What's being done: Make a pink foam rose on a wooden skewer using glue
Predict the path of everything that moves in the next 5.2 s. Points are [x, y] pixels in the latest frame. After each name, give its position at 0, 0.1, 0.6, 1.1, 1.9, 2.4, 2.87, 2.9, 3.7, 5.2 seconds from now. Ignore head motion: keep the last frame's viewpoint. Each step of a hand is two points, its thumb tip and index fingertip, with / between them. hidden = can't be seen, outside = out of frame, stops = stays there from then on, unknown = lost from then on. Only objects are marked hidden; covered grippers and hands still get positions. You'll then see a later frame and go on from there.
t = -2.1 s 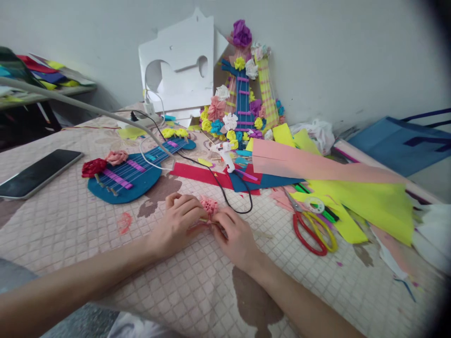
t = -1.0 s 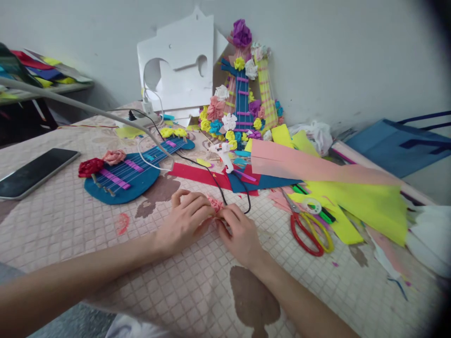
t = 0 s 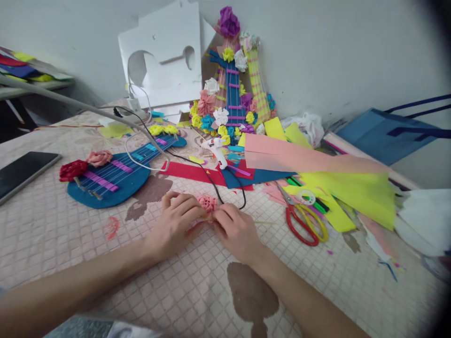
pink foam rose: [206, 205] [206, 205] [204, 206] [205, 207] [207, 207] [207, 208] [206, 209] [206, 209] [207, 211] [190, 215]
wooden skewer: [243, 222] [243, 222] [241, 222] [240, 222] [242, 221] [241, 222] [241, 222] [241, 222] [227, 225] [250, 201]
left hand: [205, 219]/[206, 219] [206, 221]/[207, 218] [202, 222]/[204, 224] [201, 225]/[207, 228] [204, 223]/[207, 222] [205, 223]/[208, 222] [204, 221]/[207, 221] [204, 221]/[207, 221] [202, 219]/[204, 221] [170, 224]/[186, 227]
right hand: [214, 220]/[213, 221] [214, 220]/[212, 222] [211, 222]/[210, 226] [210, 225]/[205, 223] [210, 223]/[209, 226] [211, 222]/[209, 224] [210, 222]/[209, 222] [210, 222]/[209, 223] [224, 226]/[221, 227] [222, 156]/[225, 157]

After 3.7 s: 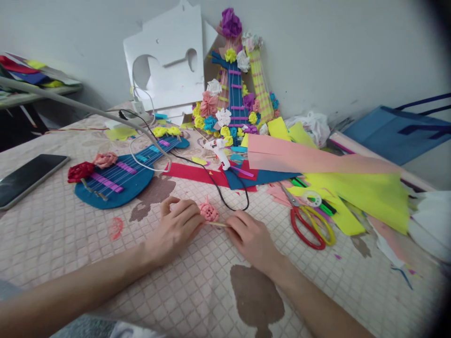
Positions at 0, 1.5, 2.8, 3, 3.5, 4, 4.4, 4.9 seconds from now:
pink foam rose: [209, 212] [192, 216] [190, 214] [191, 215] [190, 214] [191, 215] stops
wooden skewer: [229, 226] [234, 200] stops
white hot glue gun: [217, 148] [223, 143] [221, 234] [220, 234] [221, 233] [225, 233] [225, 235] [227, 230]
left hand: [204, 221]/[206, 222] [172, 225]/[188, 228] [175, 226]/[186, 228] [177, 225]/[187, 228] [177, 225]/[187, 227] [179, 225]/[188, 227] [178, 225]/[188, 227] [182, 225]/[189, 227]
right hand: [226, 227]/[223, 228] [224, 157]/[228, 158] [232, 250]/[237, 248] [231, 247]/[236, 247] [231, 245]/[239, 247] [234, 246]/[242, 247] [234, 247]/[243, 249] [235, 241]/[247, 248]

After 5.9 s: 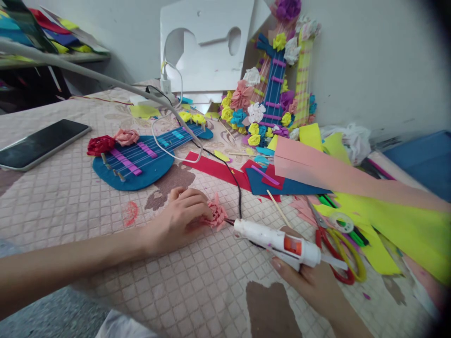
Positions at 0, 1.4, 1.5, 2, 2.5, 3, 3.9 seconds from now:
white hot glue gun: [278, 243] [246, 145] stops
right hand: [272, 255]/[277, 260] [257, 152]/[261, 143] [264, 158]/[269, 144] [232, 224]/[224, 218] [223, 211]/[219, 216] [221, 212]/[218, 218] [230, 199]/[234, 201]

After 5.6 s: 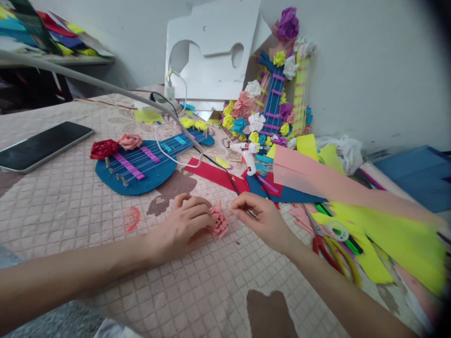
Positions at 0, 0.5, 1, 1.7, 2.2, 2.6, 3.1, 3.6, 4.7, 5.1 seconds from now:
left hand: [212, 230]/[213, 231] [213, 231]/[213, 231] [211, 229]/[213, 231] [213, 230]/[214, 231] [211, 228]/[213, 231] [211, 229]/[212, 232] [208, 228]/[217, 225] [212, 226]/[223, 221] [267, 202]/[257, 213] [255, 172]/[250, 180]
right hand: [233, 210]/[231, 214] [221, 224]/[222, 228] [222, 224]/[217, 230] [223, 222]/[222, 226] [226, 217]/[224, 223] [252, 196]/[254, 199] [252, 219]/[253, 222] [252, 220]/[250, 223] [264, 224]/[265, 215] [299, 221]/[287, 213]

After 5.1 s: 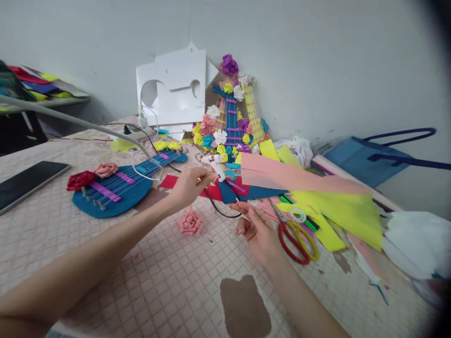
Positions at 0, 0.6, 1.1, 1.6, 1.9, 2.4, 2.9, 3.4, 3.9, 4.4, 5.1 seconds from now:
left hand: [213, 177]/[212, 185] [188, 173]/[184, 179] [203, 193]/[199, 190] [190, 171]/[183, 173] [191, 172]/[182, 173] [194, 169]/[186, 172] [195, 178]/[191, 178] [204, 202]/[204, 200] [204, 189]/[200, 194] [203, 187]/[198, 192] [200, 181]/[197, 183]
right hand: [249, 210]/[242, 206] [243, 212]/[240, 227] [230, 218]/[227, 225] [230, 219]/[227, 228] [227, 221]/[225, 229] [189, 186]/[192, 175] [202, 181]/[202, 189] [199, 180]/[200, 189] [211, 173]/[211, 176] [208, 217]/[211, 210] [203, 223]/[207, 209]

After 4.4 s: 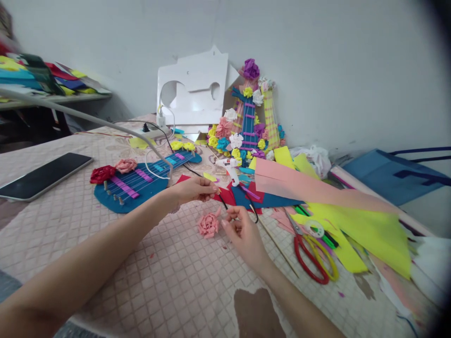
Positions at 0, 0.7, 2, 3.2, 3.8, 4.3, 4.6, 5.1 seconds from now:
pink foam rose: [209, 224] [210, 229] [252, 257] [240, 262] [240, 262] [240, 262] [241, 263] [235, 258]
left hand: [222, 192]/[216, 196] [218, 184]/[214, 187] [183, 152]/[186, 157] [219, 186]/[218, 187] [230, 199]/[228, 210] [221, 253]/[227, 247] [223, 261]/[228, 264] [226, 240]/[222, 242]
right hand: [224, 222]/[228, 215] [219, 228]/[223, 214] [263, 250]/[256, 225] [228, 190]/[227, 201] [249, 189]/[244, 196] [269, 230]/[262, 234] [258, 238]/[251, 240] [233, 270]/[231, 244]

